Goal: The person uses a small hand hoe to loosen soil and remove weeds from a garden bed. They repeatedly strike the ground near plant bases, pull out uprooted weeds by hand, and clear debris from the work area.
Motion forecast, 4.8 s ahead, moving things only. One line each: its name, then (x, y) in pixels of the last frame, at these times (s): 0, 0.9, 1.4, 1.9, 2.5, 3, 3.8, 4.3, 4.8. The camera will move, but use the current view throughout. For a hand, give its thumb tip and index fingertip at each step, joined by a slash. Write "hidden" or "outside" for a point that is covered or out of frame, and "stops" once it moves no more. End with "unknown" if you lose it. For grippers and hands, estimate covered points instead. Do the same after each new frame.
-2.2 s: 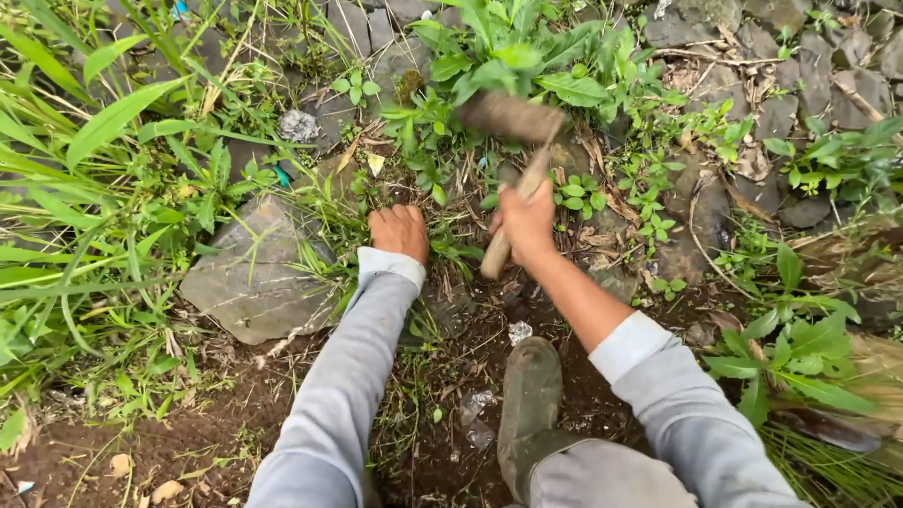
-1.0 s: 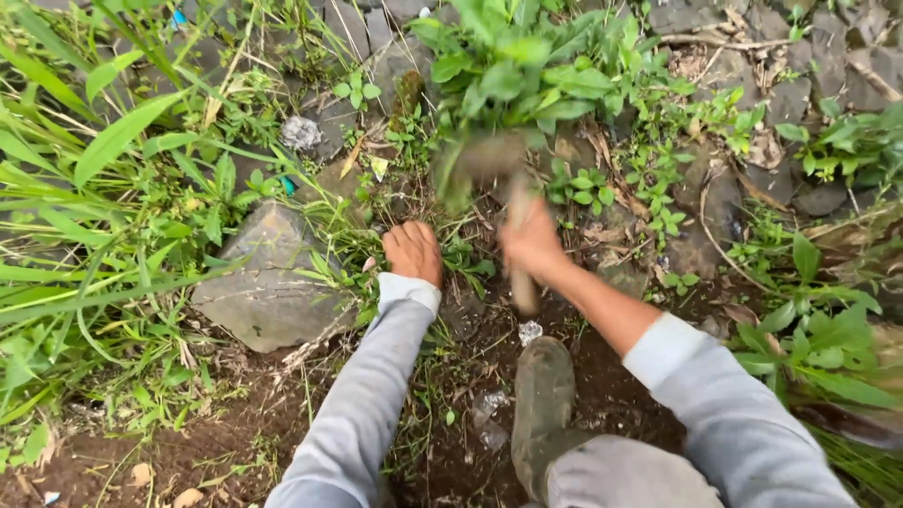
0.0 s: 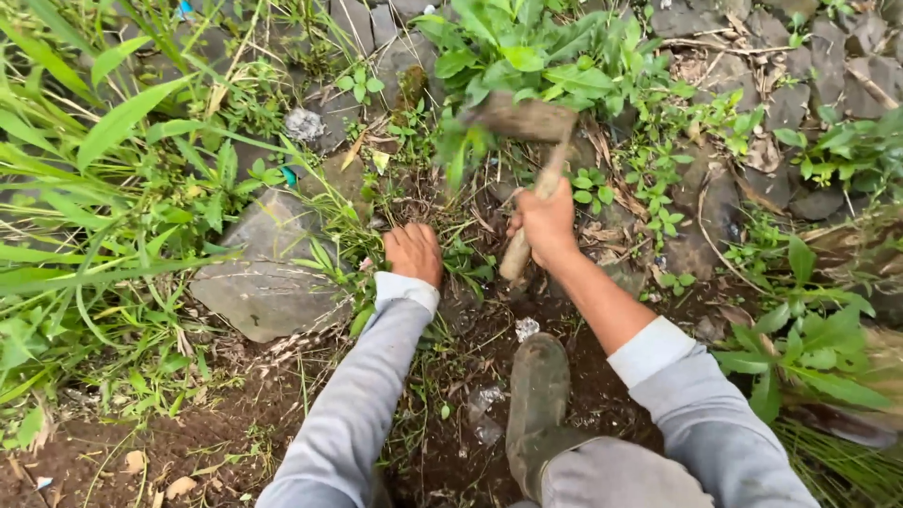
small hand hoe with wooden handle: (547, 161) (484, 204) (498, 183) (549, 152) (501, 199) (518, 194) (482, 270) (486, 335) (554, 216)
bunch of grassy green weeds: (392, 243) (391, 249) (392, 252) (393, 252) (392, 258) (406, 306) (418, 355) (452, 401) (446, 359)
left hand: (424, 247)/(415, 234) (423, 249)/(412, 240) (424, 250)/(416, 244) (422, 247)/(415, 242) (420, 253)/(414, 251) (429, 299)/(419, 294) (436, 358)/(430, 353) (468, 398)/(466, 374) (443, 255)/(440, 217)
right hand: (519, 196)/(533, 182) (486, 234)/(491, 218) (494, 213)/(505, 204) (517, 185)/(535, 173) (498, 230)/(504, 212) (507, 228)/(517, 216) (485, 304)/(491, 283) (499, 370)/(500, 350) (532, 252)/(547, 239)

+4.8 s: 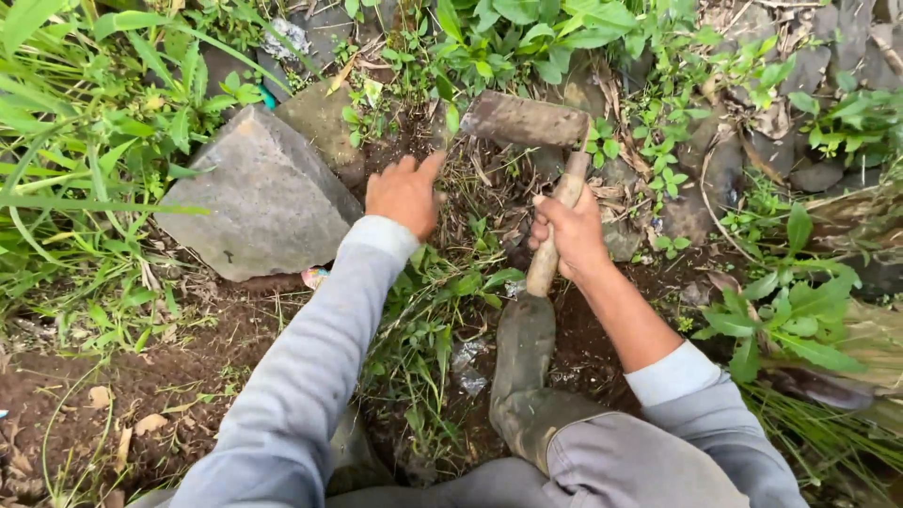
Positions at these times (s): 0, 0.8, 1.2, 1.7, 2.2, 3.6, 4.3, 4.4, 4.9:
small hand hoe with wooden handle: (564, 162) (523, 178) (524, 189) (528, 196) (577, 193) (519, 265) (553, 352) (554, 353) (587, 375)
bunch of grassy green weeds: (435, 313) (435, 313) (435, 313) (436, 371) (417, 342) (403, 376) (429, 380) (432, 365) (425, 367)
left hand: (440, 198)/(440, 156) (434, 174)/(432, 171) (429, 185)/(424, 182) (489, 345)/(462, 275) (449, 304)/(453, 300) (418, 421)/(439, 323) (446, 396)/(490, 438) (426, 379)/(487, 406) (431, 387)/(475, 410)
right hand: (536, 200)/(554, 187) (510, 215)/(518, 199) (516, 223)/(522, 207) (518, 232)/(525, 216) (552, 228)/(567, 222) (511, 300)/(516, 277) (533, 374)/(546, 359) (525, 379)/(543, 355) (554, 406)/(569, 396)

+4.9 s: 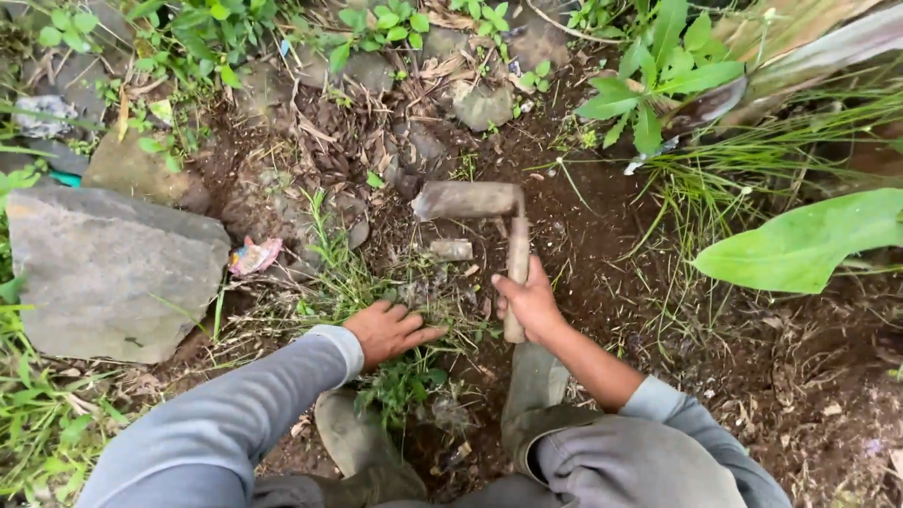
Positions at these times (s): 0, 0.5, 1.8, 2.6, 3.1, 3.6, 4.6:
small hand hoe with wooden handle: (508, 231) (473, 305) (505, 234) (528, 262) (428, 194) (213, 403) outside
bunch of grassy green weeds: (381, 322) (394, 330) (350, 306) (392, 267) (282, 332) outside outside
left hand: (389, 334)/(440, 328) (414, 340)/(462, 302) (366, 319)/(361, 326) (408, 251)/(414, 245) (365, 327)/(355, 323) outside outside
right hand: (494, 278)/(507, 262) (481, 358)/(482, 329) (495, 287)/(502, 268) (511, 302)/(526, 289) (443, 278)/(452, 246) (287, 442)/(280, 414) outside

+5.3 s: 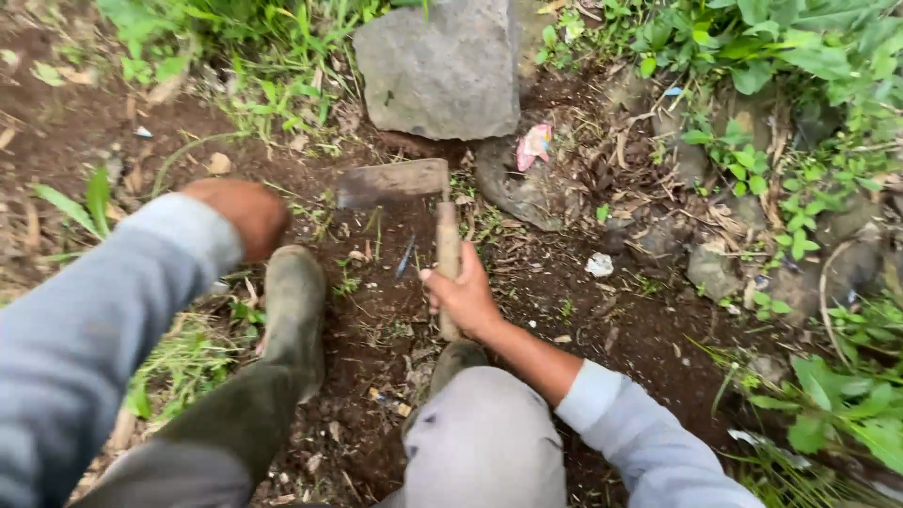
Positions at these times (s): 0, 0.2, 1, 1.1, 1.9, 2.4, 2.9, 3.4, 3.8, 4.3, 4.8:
small hand hoe with wooden handle: (435, 214) (489, 192) outside outside outside (374, 9) (339, 72) (334, 70) (326, 70) (329, 95) (330, 35)
left hand: (260, 243)/(259, 254) (331, 149)/(327, 140) (377, 22)/(351, 16) (382, 19)/(356, 19) outside (308, 82)/(317, 73) (260, 72)/(271, 86) (234, 69)/(255, 68) (232, 63)/(247, 65) (327, 38)/(331, 47) (273, 94)/(258, 99)
right hand: (425, 272)/(439, 248) (466, 251)/(486, 231) outside outside outside (340, 61)/(369, 57) (297, 94)/(326, 96) (296, 101)/(317, 102) (291, 102)/(316, 101) (287, 124)/(313, 122) (296, 71)/(323, 66)

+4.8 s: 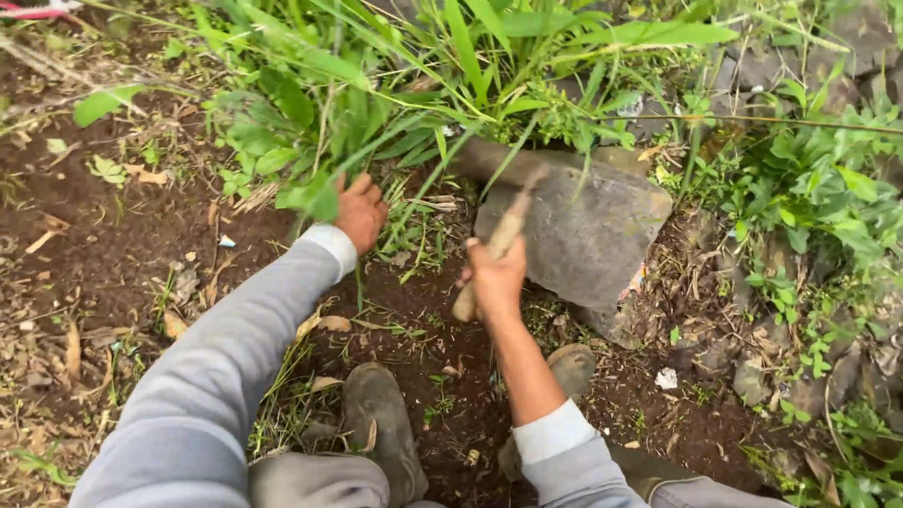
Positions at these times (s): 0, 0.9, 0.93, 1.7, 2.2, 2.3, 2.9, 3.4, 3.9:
small hand hoe with wooden handle: (511, 209) (531, 204) (529, 201) (499, 192) (438, 230) (438, 237) (515, 200) (418, 252) (428, 249)
left hand: (388, 218)/(370, 220) (362, 217)/(371, 212) (361, 215)/(371, 209) (314, 199)/(314, 198) (289, 201)/(304, 199) (277, 210)/(290, 205) (252, 231)/(278, 211) (275, 229)/(301, 205) (346, 219)/(344, 194)
right hand: (473, 240)/(492, 231) (480, 228)/(503, 226) (467, 240)/(487, 233) (447, 218)/(471, 211) (412, 274)/(427, 263) (421, 281)/(431, 265) (465, 233)/(490, 217) (406, 296)/(416, 277) (413, 310)/(431, 296)

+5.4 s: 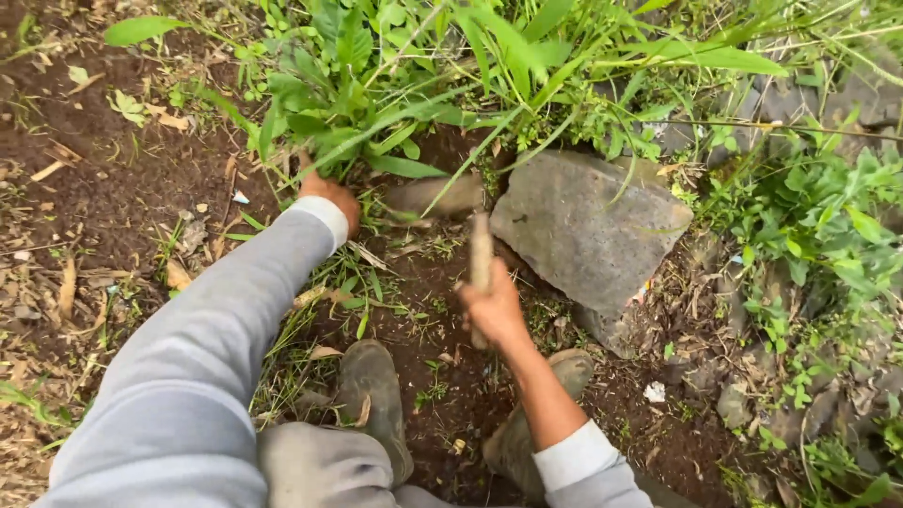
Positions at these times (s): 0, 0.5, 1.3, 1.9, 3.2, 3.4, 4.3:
small hand hoe with wooden handle: (471, 229) (502, 205) (461, 256) (460, 274) (528, 246) (559, 235) (507, 258)
grass stalk with two long leaves: (247, 127) (182, 185) stops
left hand: (345, 222)/(336, 223) (333, 219)/(297, 191) (345, 200)/(344, 185) (406, 174)/(418, 166) (433, 242)/(425, 249) (434, 244)/(424, 252) (421, 256)/(409, 262)
right hand: (459, 283)/(472, 271) (462, 255)/(482, 245) (460, 313)/(469, 288) (443, 329)/(455, 312) (502, 301)/(519, 293) (514, 283)/(539, 262) (493, 318)/(505, 300)

